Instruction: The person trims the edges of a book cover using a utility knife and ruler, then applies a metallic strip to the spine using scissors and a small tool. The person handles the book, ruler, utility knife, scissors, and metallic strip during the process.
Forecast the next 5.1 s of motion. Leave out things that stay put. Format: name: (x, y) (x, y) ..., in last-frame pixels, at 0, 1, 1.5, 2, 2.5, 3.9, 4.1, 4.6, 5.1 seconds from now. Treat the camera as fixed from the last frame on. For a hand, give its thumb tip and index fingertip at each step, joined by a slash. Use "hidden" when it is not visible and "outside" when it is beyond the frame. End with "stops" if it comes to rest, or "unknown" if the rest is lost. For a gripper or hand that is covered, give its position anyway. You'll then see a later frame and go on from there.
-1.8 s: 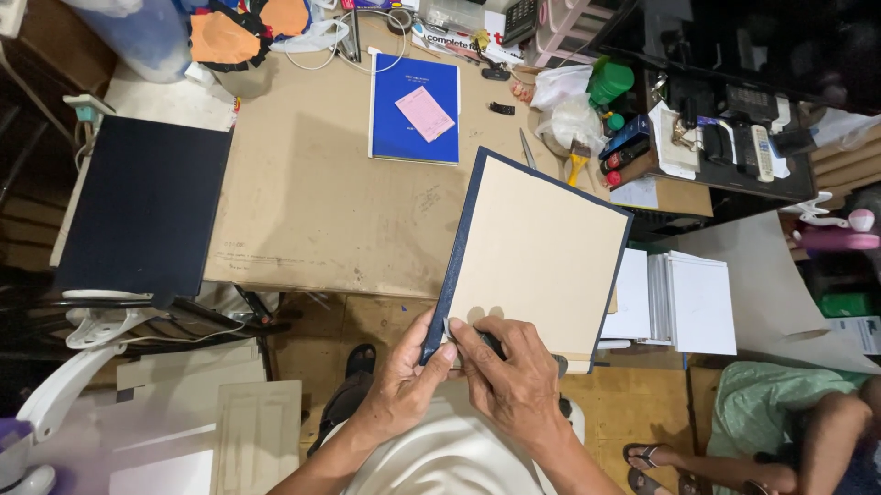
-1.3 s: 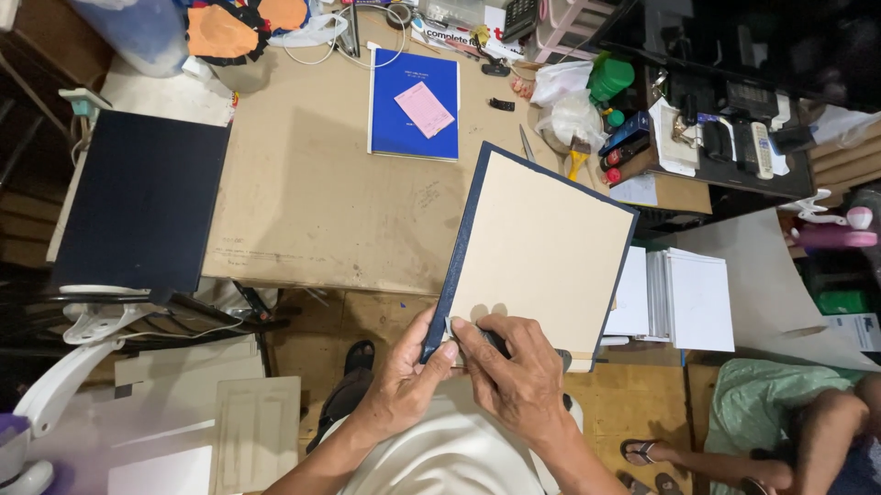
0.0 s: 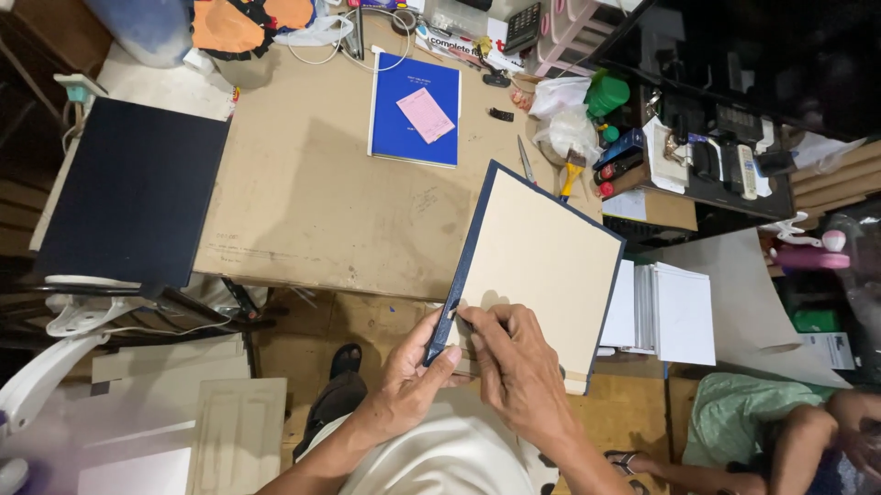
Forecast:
navy hardbound book with beige page: (530, 272) (508, 283) (473, 279) (444, 298) (437, 236) (425, 238) (427, 242) (422, 232) (432, 264)
gray utility knife: (504, 325) (503, 283) (608, 265) (542, 307) (554, 220) (596, 270) (592, 266) (597, 268) (599, 270)
small thin dark strip: (454, 311) (471, 270) hidden hidden hidden (560, 251) (563, 244) (571, 237) (570, 243)
left hand: (456, 350)/(465, 306) (453, 341)/(453, 303) (405, 309)/(392, 264) (371, 303)/(369, 269) (366, 250)/(341, 229) (381, 231)/(381, 205) (379, 231)/(368, 206) (376, 212)/(374, 208) (415, 198)/(396, 174)
right hand: (476, 340)/(463, 310) (498, 295)/(488, 279) (589, 254)/(588, 268) (534, 276)/(531, 284) (530, 220)/(532, 224) (565, 254)/(571, 271) (568, 250)/(568, 254) (574, 252)/(581, 253) (574, 249)/(576, 259)

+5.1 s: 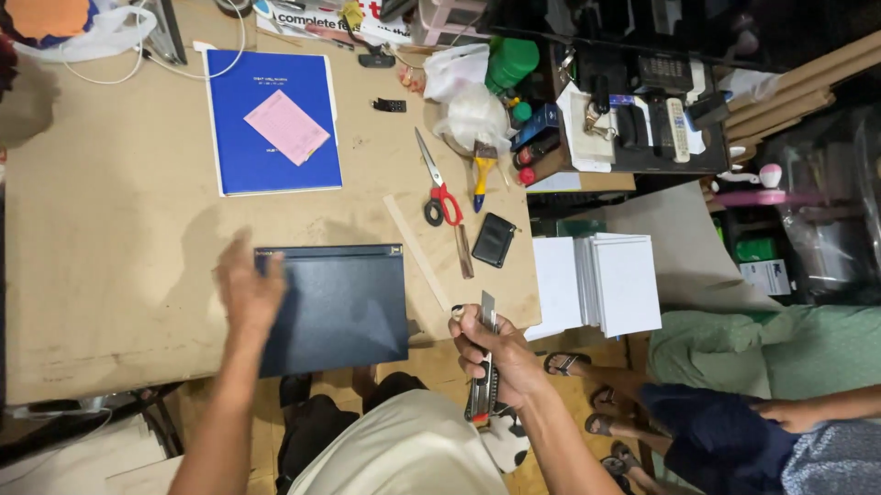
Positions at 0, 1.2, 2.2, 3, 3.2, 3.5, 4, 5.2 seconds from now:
gray utility knife: (483, 363) (452, 354) (459, 262) (440, 276) stops
scissors with red and black handles: (436, 183) (436, 183) (436, 183) (439, 191) (439, 246) (431, 344) (415, 368) (418, 354)
small thin dark strip: (456, 312) (424, 319) hidden (354, 318) (358, 313) hidden hidden hidden
left hand: (277, 255)/(244, 230) (422, 310)/(424, 311) (360, 324)/(369, 330) (351, 316)/(356, 313) (355, 316)/(362, 313) (361, 322)/(374, 327) (353, 335)/(366, 349) (348, 325)/(360, 338)
right hand: (461, 319)/(465, 332) (445, 344)/(429, 332) (445, 270)/(454, 246) (444, 214)/(443, 192) (451, 288)/(444, 268) (454, 398)/(421, 359) (442, 425)/(408, 375) (435, 404)/(416, 362)

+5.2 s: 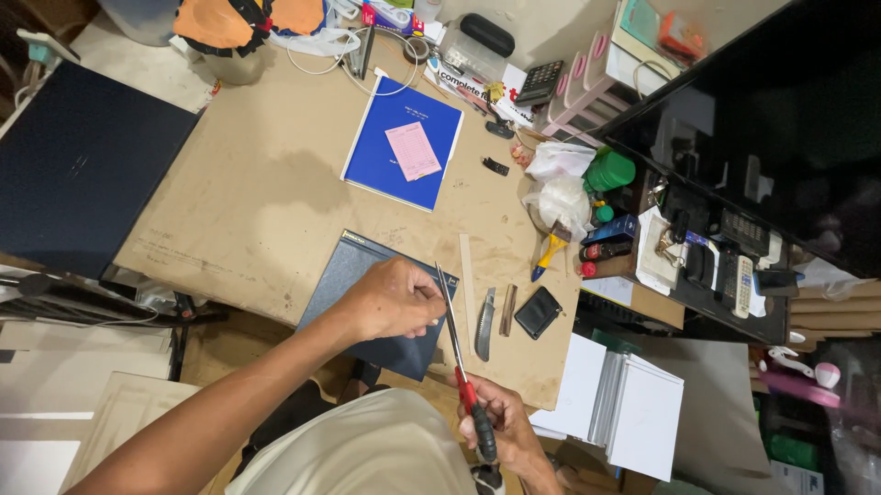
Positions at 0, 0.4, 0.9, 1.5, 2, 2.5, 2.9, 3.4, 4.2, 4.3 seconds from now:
scissors with red and black handles: (460, 368) (459, 366) (460, 358) (456, 355) (462, 360) (462, 346) (460, 308) stops
small thin dark strip: hidden hidden hidden hidden hidden hidden hidden (420, 308) (361, 254) (357, 246)
left hand: (435, 306)/(438, 322) (435, 299)/(437, 317) (433, 293)/(434, 309) (432, 289)/(431, 309) (433, 289)/(434, 307) (439, 294)/(443, 311) (431, 315)/(430, 311) (425, 306)/(423, 298) (354, 250)/(355, 251) (350, 245)/(351, 245)
right hand: (459, 419)/(449, 379) (457, 415)/(448, 377) (463, 415)/(443, 376) (458, 409)/(445, 372) (459, 413)/(453, 370) (459, 371)/(464, 356) (456, 337)/(456, 329) (425, 321)/(413, 307) (369, 257)/(368, 265) (364, 252)/(364, 259)

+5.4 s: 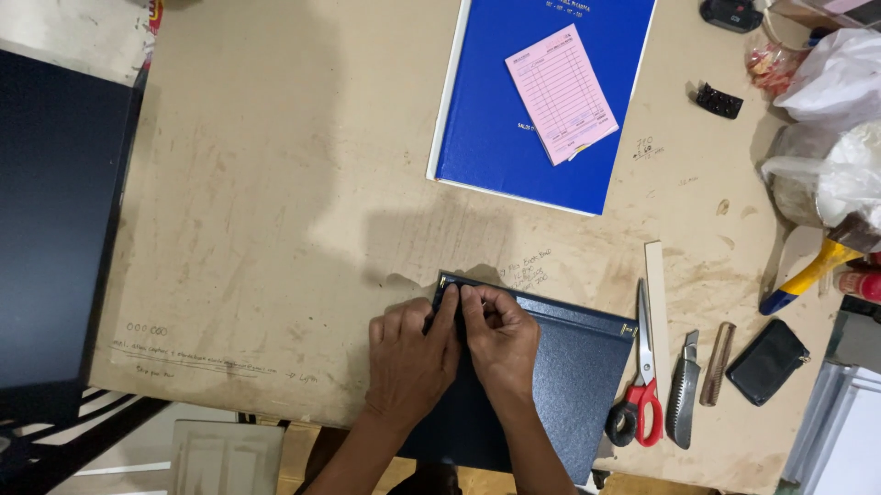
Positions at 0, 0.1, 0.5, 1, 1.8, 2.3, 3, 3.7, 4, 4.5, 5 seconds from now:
right hand: (465, 292)/(461, 297) (465, 292)/(462, 296) (465, 293)/(462, 295) (466, 293)/(464, 293) (483, 302)/(478, 309) (483, 299)/(480, 307) (485, 295)/(482, 306) (487, 294)/(485, 303) (487, 293)/(485, 302) (488, 293)/(489, 301) (477, 302)/(483, 295)

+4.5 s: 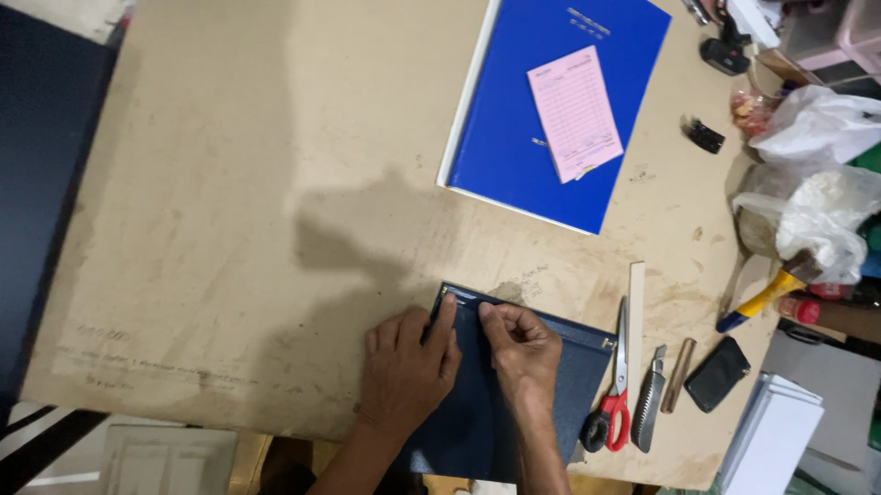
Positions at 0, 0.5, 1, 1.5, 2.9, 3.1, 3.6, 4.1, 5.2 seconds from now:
small thin dark strip: (467, 302) (463, 306) (466, 303) (467, 301) (467, 302) (468, 301) (468, 300) (468, 299) (505, 346)
left hand: (450, 332)/(452, 300) (451, 329)/(451, 300) (451, 329)/(452, 299) (451, 327)/(452, 298) (450, 327)/(452, 297) (450, 330)/(452, 298) (451, 329)/(451, 297) (450, 328)/(451, 297) (502, 359)/(513, 319)
right hand: (486, 305)/(486, 313) (475, 314)/(481, 307) (482, 312)/(478, 318) (484, 306)/(480, 322) (484, 304)/(481, 317) (483, 304)/(480, 315) (484, 304)/(482, 314) (482, 303)/(480, 314) (514, 343)/(506, 353)

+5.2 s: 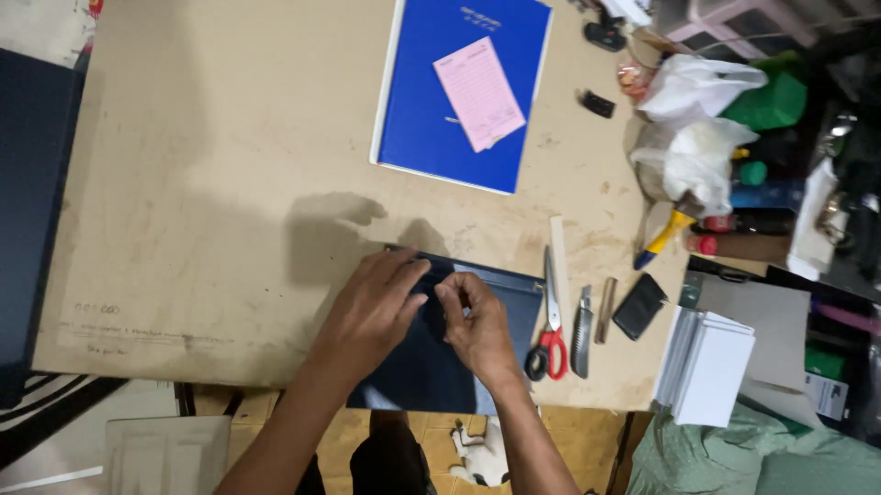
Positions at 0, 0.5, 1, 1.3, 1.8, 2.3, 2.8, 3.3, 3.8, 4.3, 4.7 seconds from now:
scissors with red and black handles: (551, 323) (551, 323) (551, 323) (551, 323) (551, 323) (548, 321) (542, 341) outside outside outside outside
small thin dark strip: (432, 286) (502, 406) outside outside outside outside outside outside outside outside outside
left hand: (427, 293)/(432, 260) (485, 423)/(504, 400) outside outside outside outside outside outside outside outside outside
right hand: (442, 286)/(438, 295) (511, 413)/(511, 409) outside/(607, 493) outside outside (544, 366)/(557, 343) (543, 382)/(537, 375) outside outside outside outside

